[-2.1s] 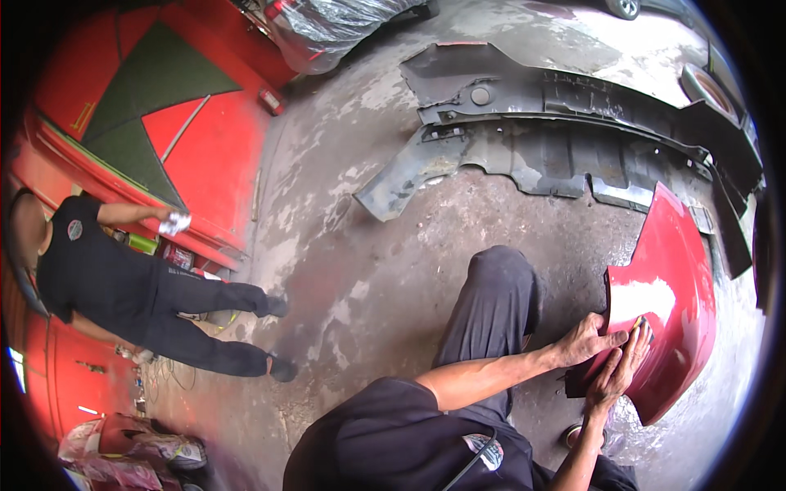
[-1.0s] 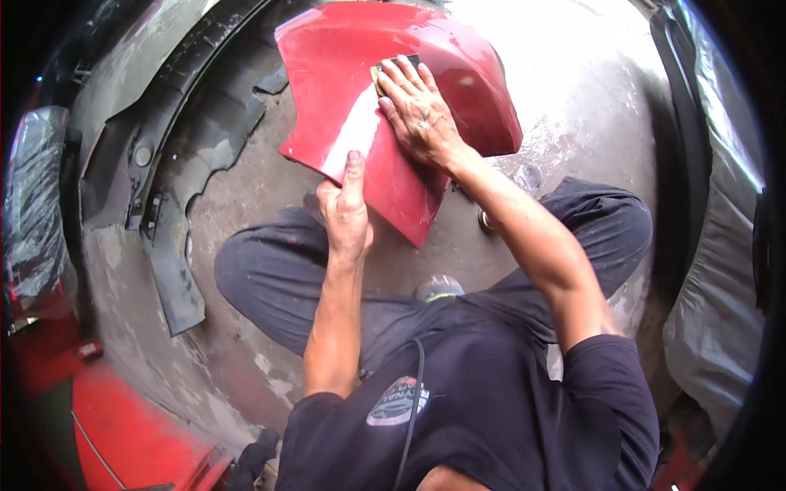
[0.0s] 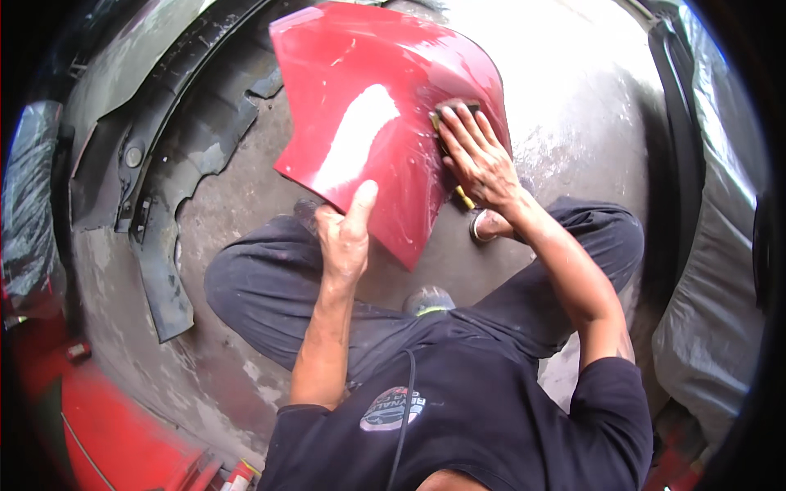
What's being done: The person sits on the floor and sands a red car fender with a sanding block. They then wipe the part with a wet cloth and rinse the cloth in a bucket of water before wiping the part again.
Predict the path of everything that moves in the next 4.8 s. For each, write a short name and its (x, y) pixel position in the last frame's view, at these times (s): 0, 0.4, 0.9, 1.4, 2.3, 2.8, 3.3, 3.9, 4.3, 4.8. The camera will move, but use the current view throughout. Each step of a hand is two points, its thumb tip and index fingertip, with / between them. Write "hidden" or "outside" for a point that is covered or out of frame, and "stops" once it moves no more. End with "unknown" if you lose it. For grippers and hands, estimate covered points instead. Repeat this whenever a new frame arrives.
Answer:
red car fender: (381, 117) (382, 116) (389, 120) (391, 134) (385, 120) (382, 123) (378, 124) (367, 122) stops
yellow sanding block with dark sandpaper: (453, 118) (462, 120) (433, 123) (377, 104) (396, 200) (445, 93) hidden hidden hidden hidden
left hand: (364, 189)/(364, 179) (368, 190)/(367, 179) (357, 181)/(355, 167) (320, 180)/(343, 169) (347, 187)/(337, 165) (348, 197)/(342, 185) (352, 202)/(341, 189) (343, 201)/(328, 187) (345, 200)/(331, 186) (341, 206)/(326, 188)
right hand: (438, 150)/(430, 115) (445, 152)/(444, 115) (414, 163)/(414, 122) (354, 167)/(352, 129) (383, 235)/(386, 193) (436, 120)/(447, 83) (433, 76)/(428, 52) (433, 85)/(426, 62) (426, 68)/(426, 51) (441, 96)/(449, 73)

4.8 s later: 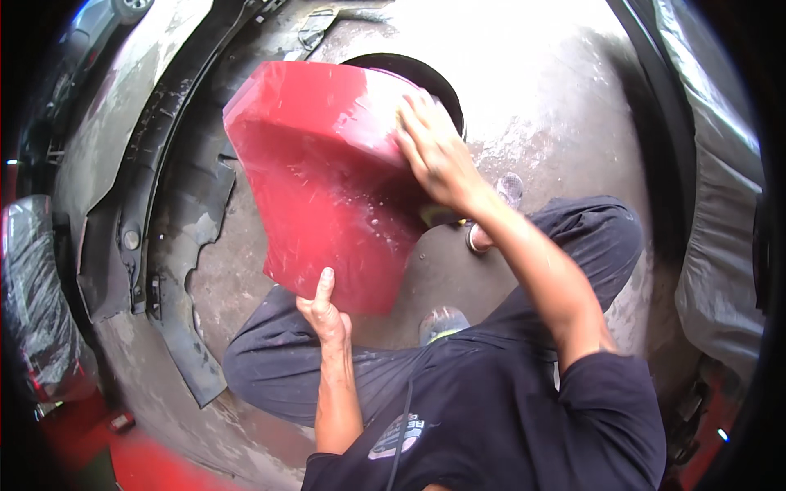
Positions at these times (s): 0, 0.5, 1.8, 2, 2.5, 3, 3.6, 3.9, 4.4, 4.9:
red car fender: (338, 178) (345, 180) (351, 184) (346, 190) (341, 190) (340, 184) (354, 194) (353, 180) (324, 187) (218, 162)
yellow sanding block with dark sandpaper: hidden (464, 182) (463, 169) (435, 153) (405, 219) (352, 258) (438, 248) (458, 241) (439, 232) (446, 244)
left hand: (330, 270)/(312, 253) (328, 270)/(317, 254) (326, 265)/(319, 251) (328, 267)/(316, 252) (321, 266)/(317, 253) (299, 275)/(312, 251) (245, 274)/(288, 231) (264, 246)/(268, 217) (193, 287)/(194, 253) (173, 296)/(165, 257)
right hand: (400, 140)/(404, 110) (435, 197)/(452, 163) (425, 181)/(448, 151) (414, 181)/(433, 144) (405, 246)/(401, 206) (367, 286)/(345, 255) (451, 232)/(435, 226) (468, 222)/(450, 227) (443, 225)/(443, 210) (460, 203)/(459, 201)

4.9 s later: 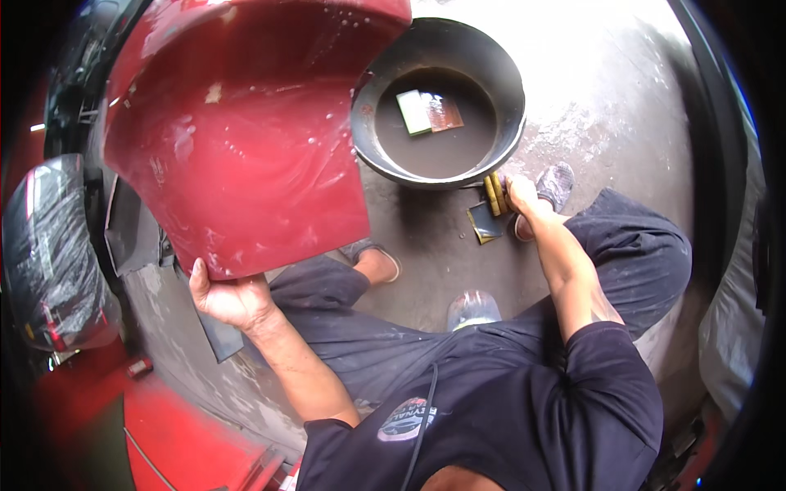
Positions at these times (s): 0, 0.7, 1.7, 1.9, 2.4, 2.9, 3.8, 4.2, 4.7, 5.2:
red car fender: (246, 129) (243, 133) (211, 120) (215, 84) outside (371, 30) (309, 64) (222, 128) (242, 127) (252, 130)
purple cloth: hidden (514, 83) (431, 128) (422, 93) (229, 19) (306, 34) (412, 19) (450, 109) stops
pair of yellow sanding sticks: (495, 194) (475, 206) stops
left hand: (195, 269)/(188, 227) (224, 225)/(209, 189) (244, 207)/(215, 175) (251, 143)/(221, 117) (360, 92)/(323, 41) (341, 101)/(312, 46) (307, 136)/(282, 121) (218, 215)/(186, 189) (218, 246)/(204, 214) (214, 240)/(218, 226)
right hand: (506, 182)/(505, 180) (528, 68)/(508, 54) (441, 136)/(433, 140) (435, 90)/(403, 85) (252, 30)/(241, 26) (320, 54)/(312, 46) (396, 52)/(396, 6) (439, 108)/(430, 99) (432, 119)/(436, 113) (441, 135)/(443, 132)

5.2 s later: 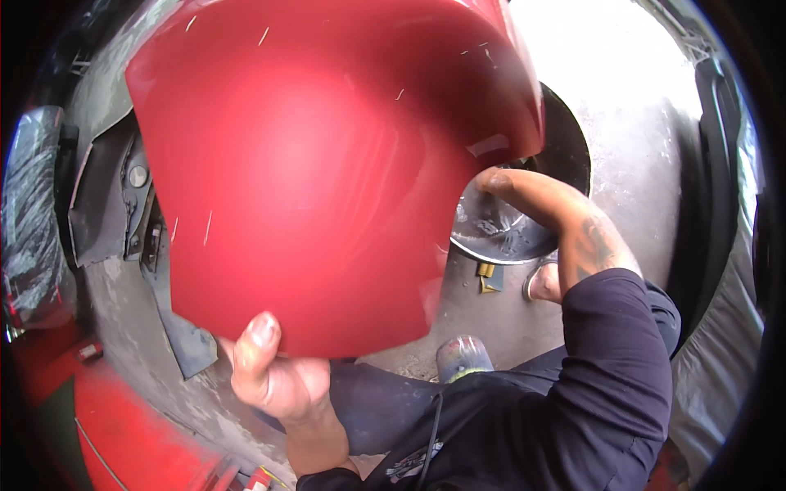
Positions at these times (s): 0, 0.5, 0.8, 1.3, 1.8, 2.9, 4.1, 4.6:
red car fender: (325, 160) (359, 120) (484, 40) (548, 144) (474, 119) (429, 108) (451, 173) (598, 76)
purple cloth: (523, 178) (541, 189) (513, 51) hidden hidden (591, 98) (515, 223) hidden
left hand: (249, 318)/(259, 301) (312, 265)/(273, 217) (442, 286)/(423, 220) (441, 344)/(446, 299) (415, 362)/(416, 330) (293, 291)/(282, 242) (467, 239)/(419, 174) (623, 279)/(633, 207)
right hand: (462, 177)/(464, 173) (556, 184)/(548, 178) (475, 122)/(452, 46) unknown

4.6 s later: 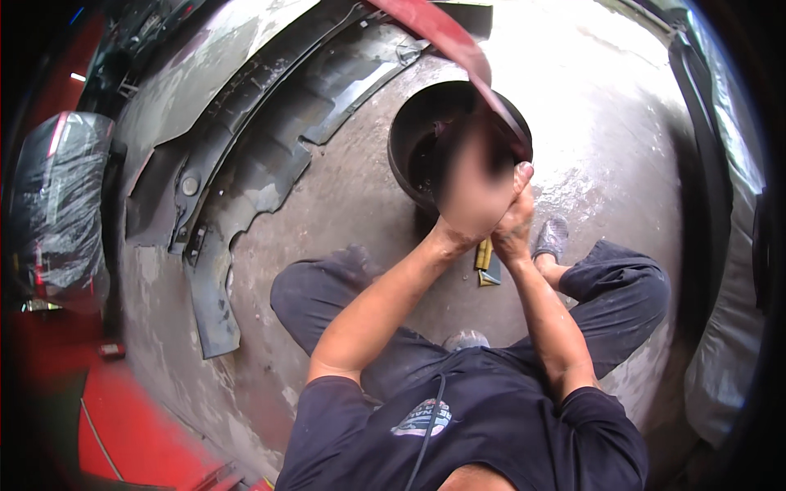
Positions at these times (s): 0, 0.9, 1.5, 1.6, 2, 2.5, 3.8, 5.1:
red car fender: (461, 55) (477, 116) (498, 83) (472, 71) (379, 55) (307, 112) (369, 97) (366, 144)
purple cloth: hidden hidden hidden hidden hidden (471, 168) outside (434, 176)
left hand: (526, 172)/(509, 119) (431, 169)/(429, 169) (360, 121)/(372, 114) (331, 86)/(329, 79) (261, 93)/(267, 84) (208, 139)/(212, 130) (311, 106)/(310, 120) (306, 99)/(304, 103)
right hand: (482, 187)/(504, 161) (541, 187)/(554, 168) (564, 159)/(557, 136) (555, 144)/(552, 116) (518, 62)/(505, 50) (446, 138)/(444, 139) outside (432, 185)/(440, 186)

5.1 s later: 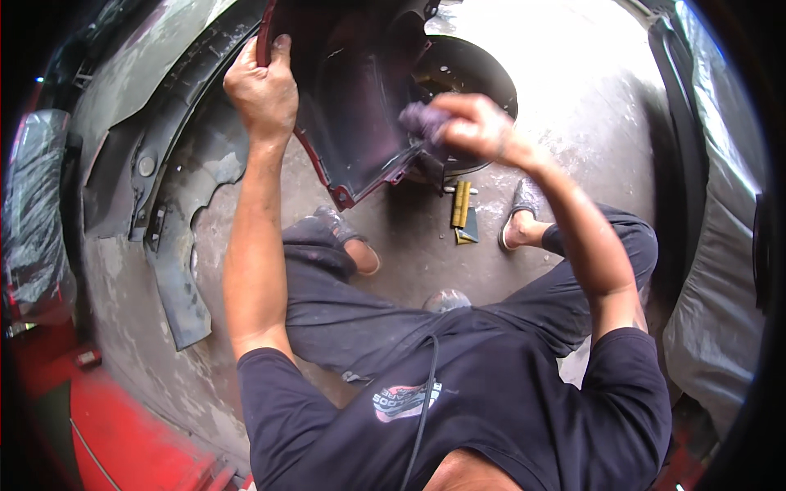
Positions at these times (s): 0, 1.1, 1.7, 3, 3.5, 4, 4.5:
red car fender: (350, 86) (308, 15) (464, 42) (420, 51) (422, 39) (396, 46) (405, 43)
purple cloth: (424, 122) (476, 112) hidden (458, 135) (450, 139) stops
right hand: (423, 130)/(427, 134) (477, 121)/(476, 108) (450, 136)/(453, 118) (470, 134)/(469, 123) (462, 136)/(462, 125) (462, 136)/(461, 127) (459, 134)/(465, 133)

